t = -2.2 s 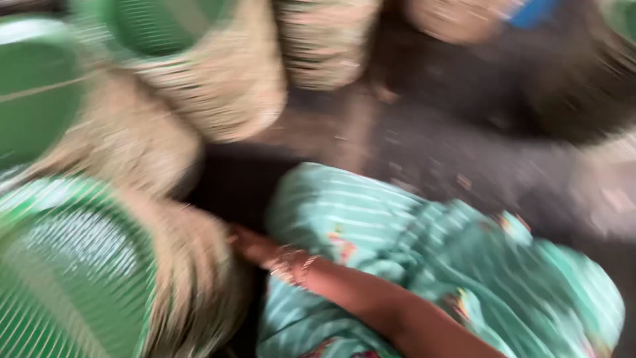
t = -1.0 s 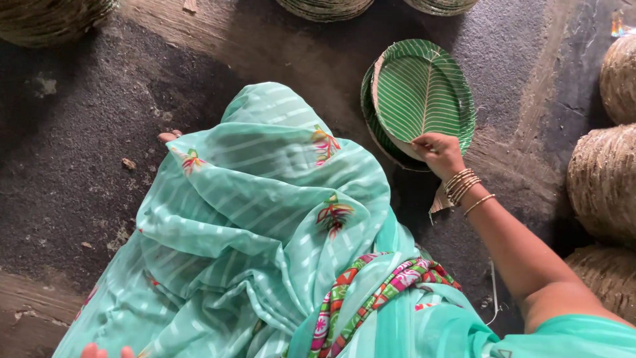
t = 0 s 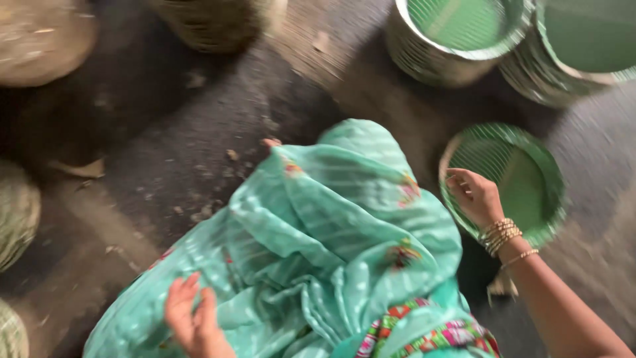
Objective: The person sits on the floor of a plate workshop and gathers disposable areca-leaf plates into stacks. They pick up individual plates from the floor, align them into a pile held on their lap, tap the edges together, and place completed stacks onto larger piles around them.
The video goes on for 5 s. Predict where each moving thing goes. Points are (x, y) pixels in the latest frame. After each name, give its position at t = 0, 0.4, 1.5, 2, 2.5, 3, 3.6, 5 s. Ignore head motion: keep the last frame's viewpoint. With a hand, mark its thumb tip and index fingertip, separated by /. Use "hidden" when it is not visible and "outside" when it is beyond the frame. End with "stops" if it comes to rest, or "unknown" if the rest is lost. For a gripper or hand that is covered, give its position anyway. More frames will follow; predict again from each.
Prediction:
short stack of green plates: (462, 20) (462, 20) outside outside (220, 305) outside (176, 349) outside
left hand: (218, 289)/(184, 278) (276, 272)/(242, 253) unknown
right hand: (450, 183)/(449, 171) (339, 147)/(334, 120) (553, 19)/(507, 35) (481, 60)/(486, 57) (352, 168)/(342, 131) (325, 207)/(318, 169) (353, 256)/(356, 256) (336, 298)/(349, 264)

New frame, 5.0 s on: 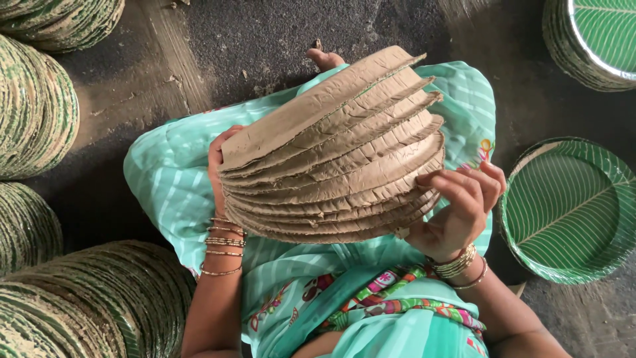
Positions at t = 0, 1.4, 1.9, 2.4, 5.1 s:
short stack of green plates: (333, 154) (326, 169) (326, 171) (313, 180) (141, 72)
short stack of green plates: (594, 42) (594, 42) (594, 42) (594, 42) (627, 21)
left hand: (237, 150)/(232, 132) (245, 157)/(240, 137) (242, 156)/(241, 137) (220, 153)/(230, 146) (169, 116)/(169, 117)
right hand: (403, 209)/(434, 184) (405, 214)/(415, 161) (408, 215)/(418, 162) (401, 211)/(403, 144) (601, 77)/(596, 79)

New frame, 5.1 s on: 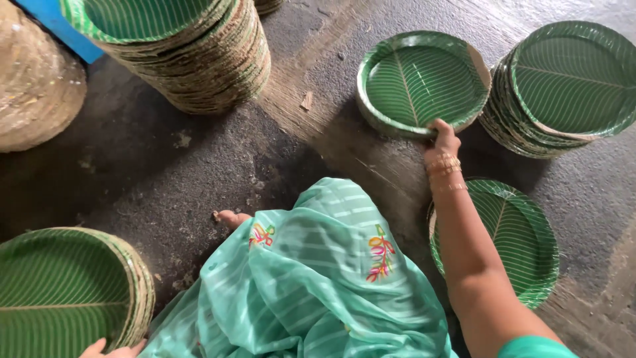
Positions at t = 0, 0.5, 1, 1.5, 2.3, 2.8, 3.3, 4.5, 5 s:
short stack of green plates: (68, 298) (48, 320) stops
short stack of green plates: (423, 85) (303, 289) (228, 301) (214, 333) (225, 340) outside outside outside (191, 321)
left hand: (108, 326)/(109, 325) outside/(133, 324) (201, 353)/(166, 341) (181, 349)/(165, 334) (160, 350)/(164, 324) (162, 347)/(167, 331) (169, 349)/(167, 337) (167, 350)/(170, 338) (206, 339)/(174, 316)
right hand: (435, 123)/(434, 124) (397, 191)/(386, 164) (308, 277)/(323, 256) (319, 328)/(325, 330) (329, 337)/(318, 334) (325, 345)/(320, 347) (340, 356)/(318, 332) outside/(296, 340) (266, 250)/(233, 218)

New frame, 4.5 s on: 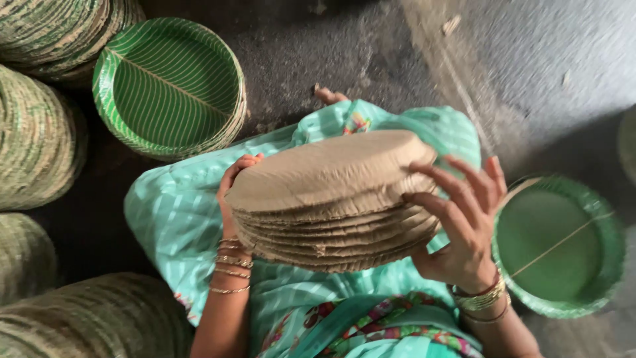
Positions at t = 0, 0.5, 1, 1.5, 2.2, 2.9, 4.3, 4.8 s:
short stack of green plates: (333, 199) (338, 140) (307, 133) (293, 127) (294, 133) (295, 136) outside outside
left hand: (243, 174)/(249, 166) (281, 181)/(263, 149) (256, 171)/(245, 148) (254, 170)/(240, 142) (252, 172)/(242, 148) (250, 174)/(243, 153) (250, 54)/(229, 44) (275, 31)/(268, 58)
right hand: (416, 235)/(413, 195) (415, 113)/(409, 67) outside outside outside outside (379, 158)/(395, 133) (415, 103)/(432, 80)

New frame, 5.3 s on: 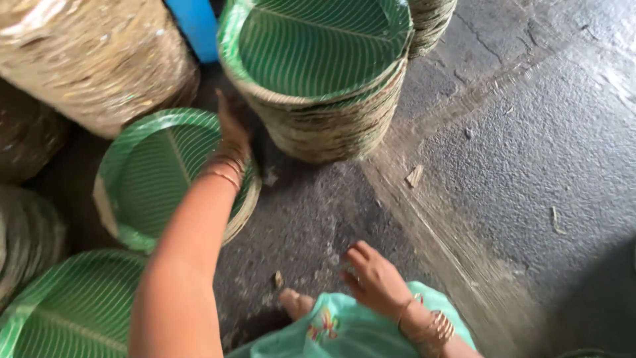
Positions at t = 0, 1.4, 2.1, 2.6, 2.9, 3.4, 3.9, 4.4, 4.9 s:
short stack of green plates: (174, 179) (148, 220) stops
short stack of green plates: (316, 42) (316, 42) (565, 133) (489, 144) (361, 246) (358, 328) (370, 338) (370, 338) outside
thin bunch of green plates: hidden hidden hidden hidden (598, 242) (598, 242) (576, 236) (612, 228) hidden
left hand: (219, 91)/(242, 84) (351, 264)/(347, 234) outside/(278, 343) outside/(304, 341) outside/(299, 319) outside outside outside outside/(286, 357)
right hand: (344, 273)/(345, 258) (390, 298)/(392, 294) outside (556, 278)/(562, 256) (483, 338)/(477, 313) (514, 229)/(522, 220) (518, 238)/(519, 218) (578, 220)/(594, 220) outside

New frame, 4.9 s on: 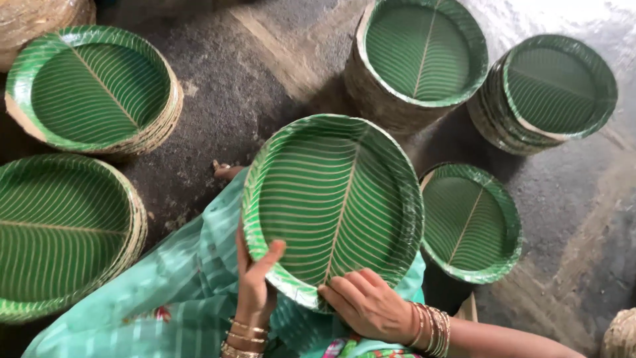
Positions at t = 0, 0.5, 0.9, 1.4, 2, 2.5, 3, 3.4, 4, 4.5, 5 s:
short stack of green plates: (333, 214) (360, 215) (349, 212) (279, 214) (262, 238) (263, 241) (260, 240) (261, 239) (259, 242) stops
left hand: (272, 242)/(256, 209) (314, 259)/(278, 201) (295, 256)/(274, 207) (211, 277)/(186, 245) (187, 281)/(168, 266) (167, 284)/(162, 266) (167, 283)/(160, 267) (176, 281)/(162, 266) (179, 280)/(164, 264) (172, 280)/(159, 266) (151, 286)/(156, 266)
right hand: (336, 304)/(325, 287) (406, 167)/(412, 147) (400, 163)/(403, 146) (342, 178)/(351, 156) (326, 240)/(347, 235) (330, 250)/(328, 240) (330, 252)/(327, 248) (330, 250)/(328, 248) (323, 252)/(325, 253) (320, 259)/(313, 259) (321, 257)/(310, 248)

